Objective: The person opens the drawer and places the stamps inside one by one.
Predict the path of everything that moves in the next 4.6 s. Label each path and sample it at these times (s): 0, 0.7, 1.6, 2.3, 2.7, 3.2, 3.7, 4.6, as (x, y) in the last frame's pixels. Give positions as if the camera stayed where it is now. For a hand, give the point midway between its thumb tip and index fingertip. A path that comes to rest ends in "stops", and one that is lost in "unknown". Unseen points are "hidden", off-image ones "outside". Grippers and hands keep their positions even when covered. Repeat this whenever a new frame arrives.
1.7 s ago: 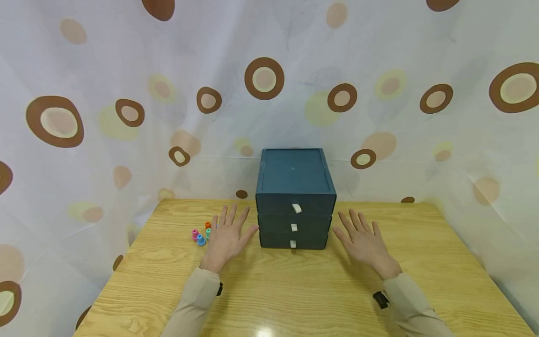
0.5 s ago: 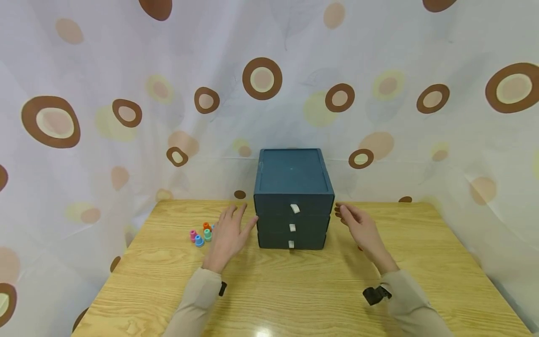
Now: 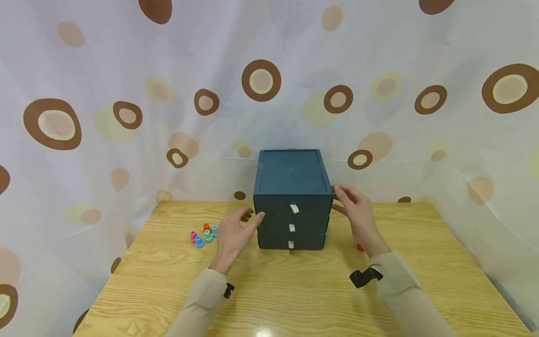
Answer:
dark blue drawer with white pull tab: (293, 205) (293, 205) (293, 204) (294, 205) (294, 210) (295, 216) (296, 221) (296, 223)
left hand: (266, 211) (276, 212) (301, 209) (304, 209) (305, 217) (306, 227) (307, 233) (307, 238)

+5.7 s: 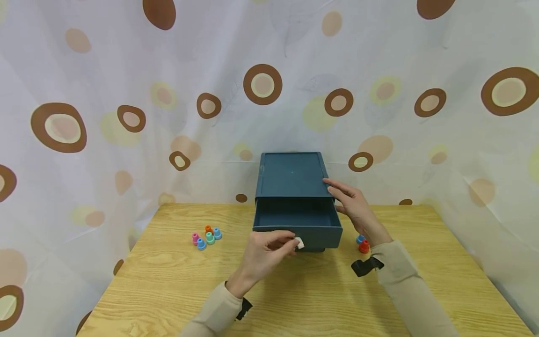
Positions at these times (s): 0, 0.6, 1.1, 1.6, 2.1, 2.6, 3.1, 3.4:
left hand: (303, 238) (273, 219) (256, 211) (247, 211) (236, 216) (218, 216) (208, 221) (203, 224)

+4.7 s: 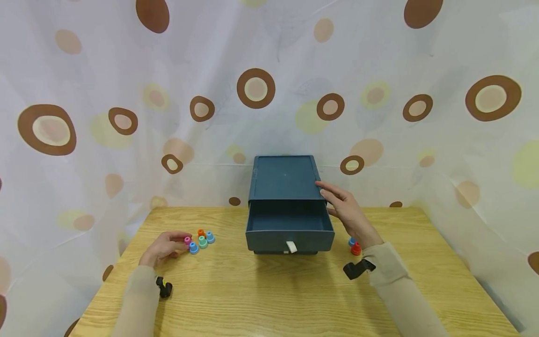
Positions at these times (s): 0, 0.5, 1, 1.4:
small pink stamp: (188, 242) (187, 241) (186, 230) (192, 218)
left hand: (201, 238) (200, 238) (197, 226) (204, 215)

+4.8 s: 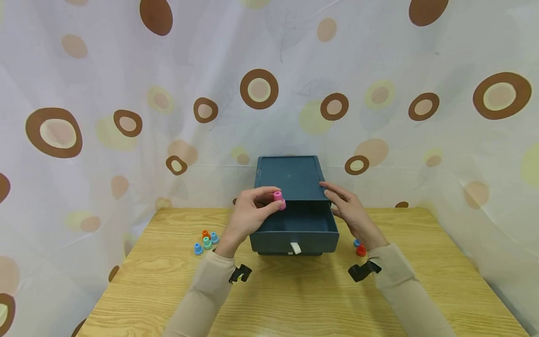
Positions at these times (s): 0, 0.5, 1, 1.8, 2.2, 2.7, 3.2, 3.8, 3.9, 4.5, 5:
small pink stamp: (279, 199) (288, 201) (299, 205) (309, 212) (310, 214) (310, 215) (309, 220) stops
left hand: (289, 197) (297, 199) (308, 204) (317, 212) (318, 214) (318, 213) (317, 211) (313, 204) (311, 203) (287, 198) (264, 200)

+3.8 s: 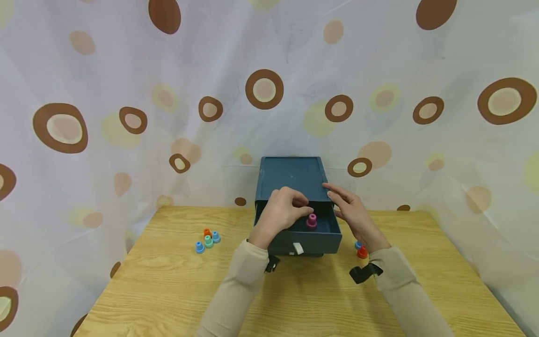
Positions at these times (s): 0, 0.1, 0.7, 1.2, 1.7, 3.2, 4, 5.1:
left hand: (316, 205) (314, 204) (290, 199) (267, 200) (253, 206) (218, 223) (209, 236) (211, 244)

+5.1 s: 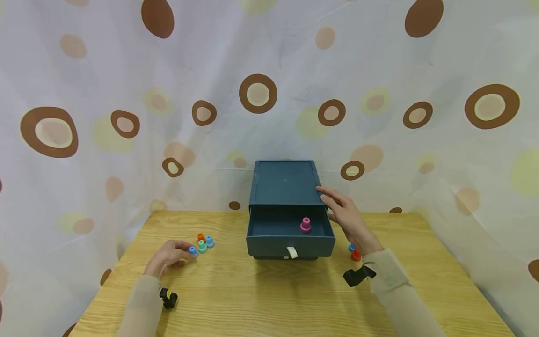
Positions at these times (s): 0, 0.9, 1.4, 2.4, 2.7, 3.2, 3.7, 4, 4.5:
small light blue stamp: (193, 252) (191, 244) (191, 233) (208, 215) (211, 212) (217, 211) (229, 205) (234, 203) (247, 205)
left hand: (205, 248) (203, 239) (203, 226) (219, 210) (222, 209) (228, 207) (239, 202) (244, 201) (257, 202)

